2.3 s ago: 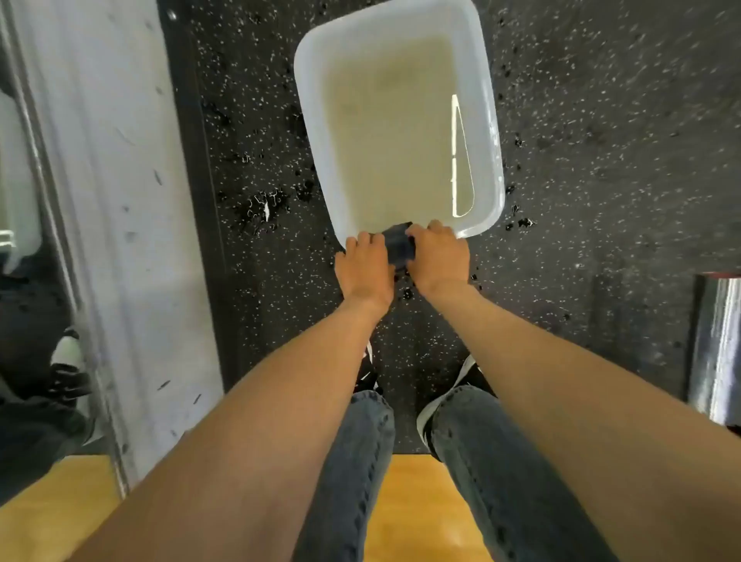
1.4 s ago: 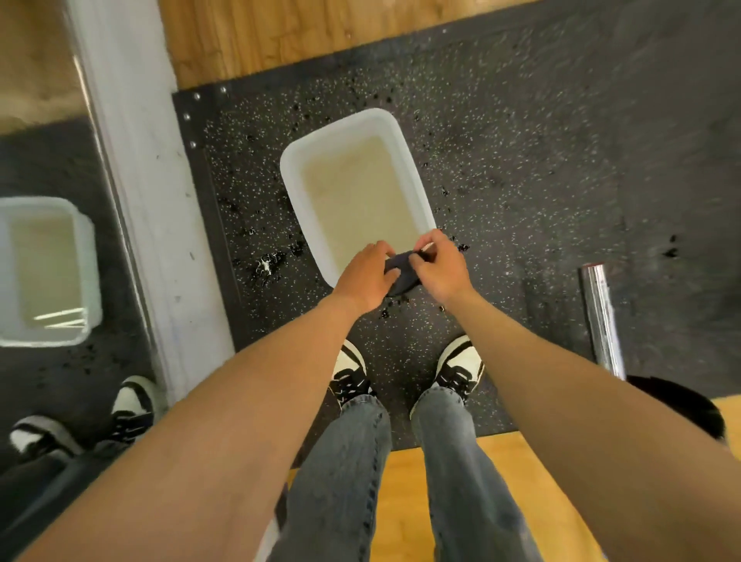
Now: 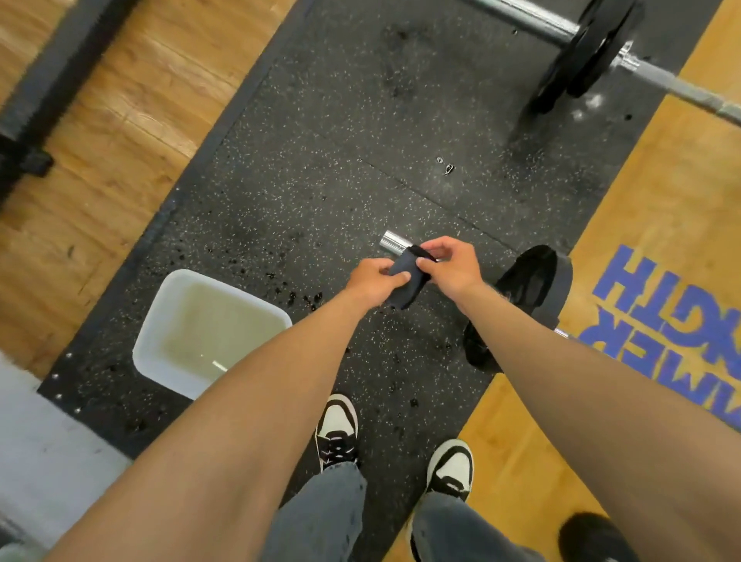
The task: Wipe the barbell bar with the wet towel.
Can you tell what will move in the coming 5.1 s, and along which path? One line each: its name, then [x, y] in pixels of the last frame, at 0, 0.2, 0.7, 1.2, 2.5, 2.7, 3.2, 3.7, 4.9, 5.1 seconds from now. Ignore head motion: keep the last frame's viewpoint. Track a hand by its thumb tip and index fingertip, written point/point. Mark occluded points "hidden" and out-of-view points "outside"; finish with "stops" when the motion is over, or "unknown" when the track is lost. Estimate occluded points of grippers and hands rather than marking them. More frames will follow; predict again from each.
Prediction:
small dark gray towel: [406, 278] [409, 270] [406, 252] [423, 249] [453, 263] [416, 253] [422, 250] [418, 246] [467, 274] [476, 279]
left hand: [406, 276]/[402, 278] [405, 273]/[400, 260] [398, 248]/[405, 235] [434, 251]/[418, 245] [445, 309]/[444, 260] [432, 277]/[419, 246] [438, 252]/[413, 252] [432, 247]/[410, 250] [465, 270]/[440, 267] [478, 282]/[469, 273]
right hand: [418, 265]/[419, 251] [419, 260]/[418, 249] [412, 233]/[408, 232] [451, 254]/[458, 251] [463, 281]/[483, 245] [479, 273]/[495, 247] [489, 280]/[499, 253] [523, 254]/[541, 231] [513, 253]/[535, 233] [515, 251]/[535, 232]

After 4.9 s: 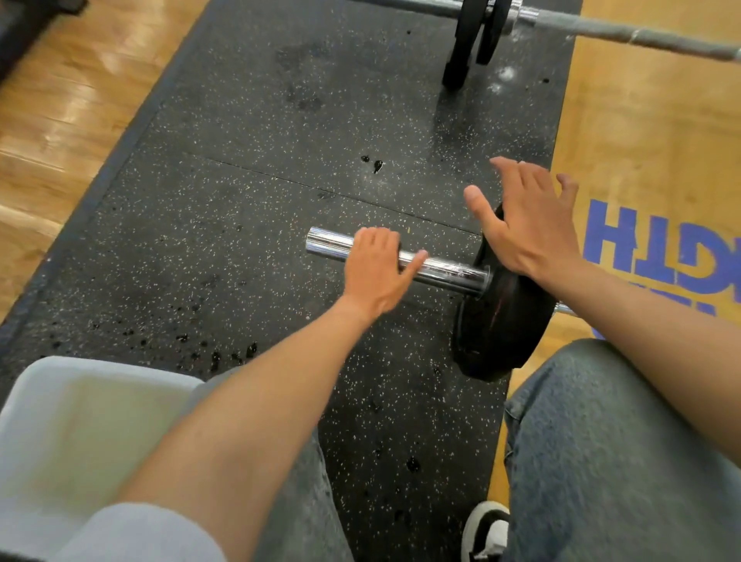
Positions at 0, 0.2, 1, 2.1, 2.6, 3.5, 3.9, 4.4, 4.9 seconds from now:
small dark gray towel: [429, 256] [442, 260] hidden hidden hidden [420, 253] [364, 231] [345, 229] hidden
left hand: [423, 249]/[393, 259] [445, 260]/[432, 258] [422, 234]/[418, 258] [482, 242]/[457, 262] [475, 245]/[458, 262] [432, 237]/[411, 253] [363, 224]/[353, 240] [352, 221]/[330, 231] [364, 239]/[354, 250]
right hand: [474, 185]/[496, 165] [477, 182]/[495, 164] [483, 173]/[495, 166] [496, 161]/[503, 169] [497, 160]/[502, 171] [494, 156]/[504, 162] [491, 152]/[502, 159] [479, 158]/[497, 163] [425, 231]/[438, 237]

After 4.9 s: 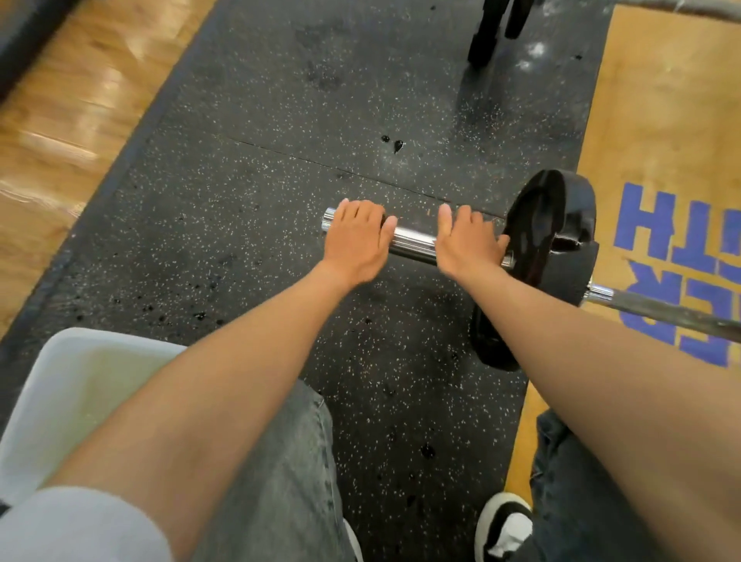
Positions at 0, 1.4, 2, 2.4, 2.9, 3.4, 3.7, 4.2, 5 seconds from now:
small dark gray towel: hidden hidden [414, 298] [376, 266] [391, 218] [398, 185] [486, 194] [527, 185] hidden
left hand: [383, 215]/[372, 228] [352, 245]/[337, 273] [430, 290]/[396, 314] [391, 274]/[371, 265] [404, 240]/[391, 210] [410, 188]/[392, 182] [499, 197]/[479, 191] [512, 189]/[515, 180] [471, 173]/[454, 181]
right hand: [447, 207]/[460, 216] [434, 221]/[456, 199] [509, 193]/[523, 185] [521, 122]/[518, 153] [527, 163]/[556, 140] [539, 108]/[552, 84] [577, 85]/[577, 64] [582, 87]/[585, 66] [533, 126]/[550, 107]

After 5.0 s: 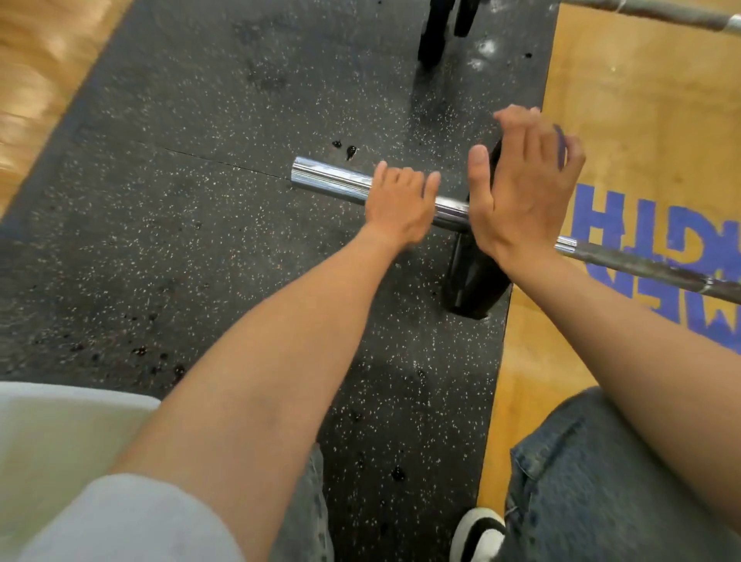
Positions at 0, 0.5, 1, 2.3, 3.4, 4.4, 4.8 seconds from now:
left hand: [425, 187]/[409, 193] [356, 200]/[345, 207] [319, 234]/[314, 261] [362, 293]/[340, 341] [373, 283]/[362, 301] [324, 233]/[320, 241] [373, 221]/[361, 230]
right hand: [483, 145]/[499, 121] [517, 117]/[527, 86] [465, 217]/[491, 175] [459, 294]/[488, 243] [445, 298]/[470, 254] [480, 213]/[514, 163] [483, 201]/[511, 150]

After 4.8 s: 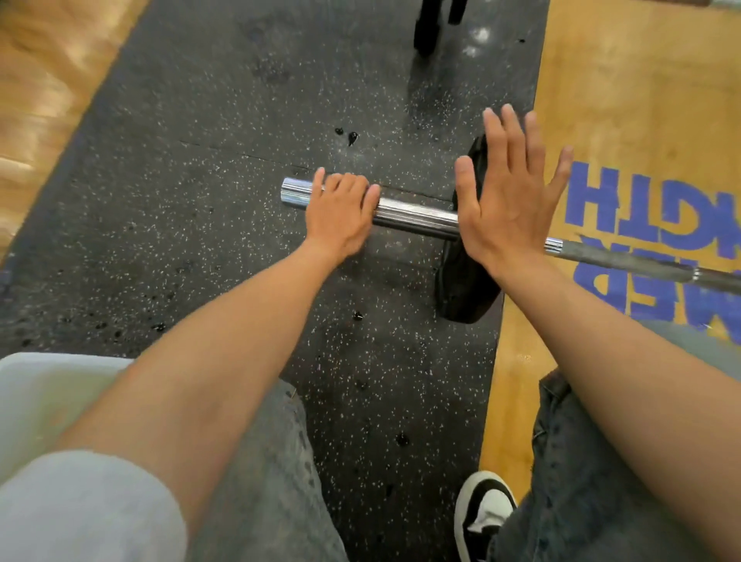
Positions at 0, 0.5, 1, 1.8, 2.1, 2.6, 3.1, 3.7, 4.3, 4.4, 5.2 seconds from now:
small dark gray towel: hidden hidden hidden hidden [396, 112] [400, 141] hidden hidden hidden hidden [369, 299]
left hand: [372, 188]/[362, 201] [386, 149]/[368, 165] [415, 116]/[408, 127] [451, 122]/[440, 122] [375, 97]/[377, 108] [382, 122]/[382, 147] [390, 166]/[373, 192] [415, 198]/[379, 221] [311, 195]/[290, 230] [321, 198]/[299, 237] [407, 254]/[396, 270]
right hand: [469, 153]/[495, 107] [475, 108]/[501, 60] [468, 47]/outside [462, 50]/[494, 7] [461, 75]/[487, 29] [521, 39]/outside [463, 138]/[488, 94] [460, 134]/[487, 92] [436, 213]/[455, 161] [436, 204]/[458, 147] [434, 245]/[446, 192]

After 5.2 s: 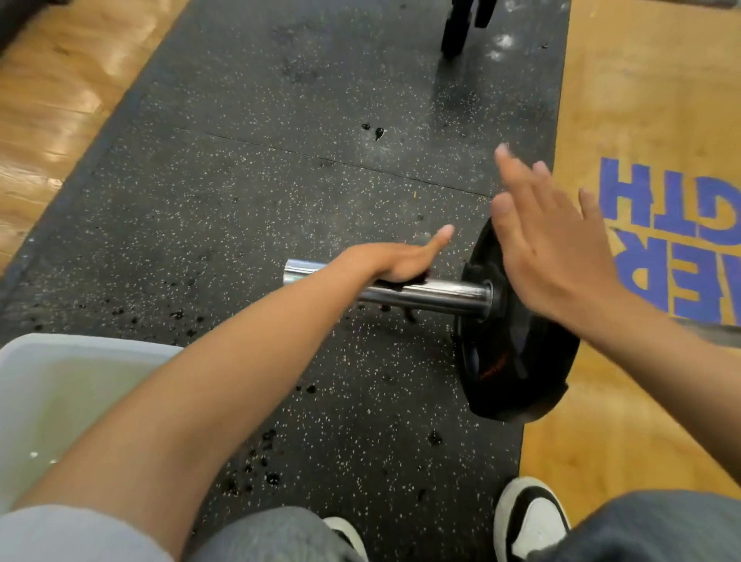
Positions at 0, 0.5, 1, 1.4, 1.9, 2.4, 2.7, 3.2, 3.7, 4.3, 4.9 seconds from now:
small dark gray towel: [405, 282] [418, 307] [434, 336] hidden hidden hidden hidden hidden [361, 209] [387, 200] [456, 224]
right hand: [502, 193]/[507, 148] [511, 282]/[511, 216] [515, 252]/[513, 190] [521, 186]/[519, 132] [485, 204]/[498, 145] [483, 207]/[499, 150] [500, 169]/[515, 113] [482, 156]/[503, 100] [477, 141]/[502, 84] [489, 117]/[515, 67] [486, 122]/[511, 71]

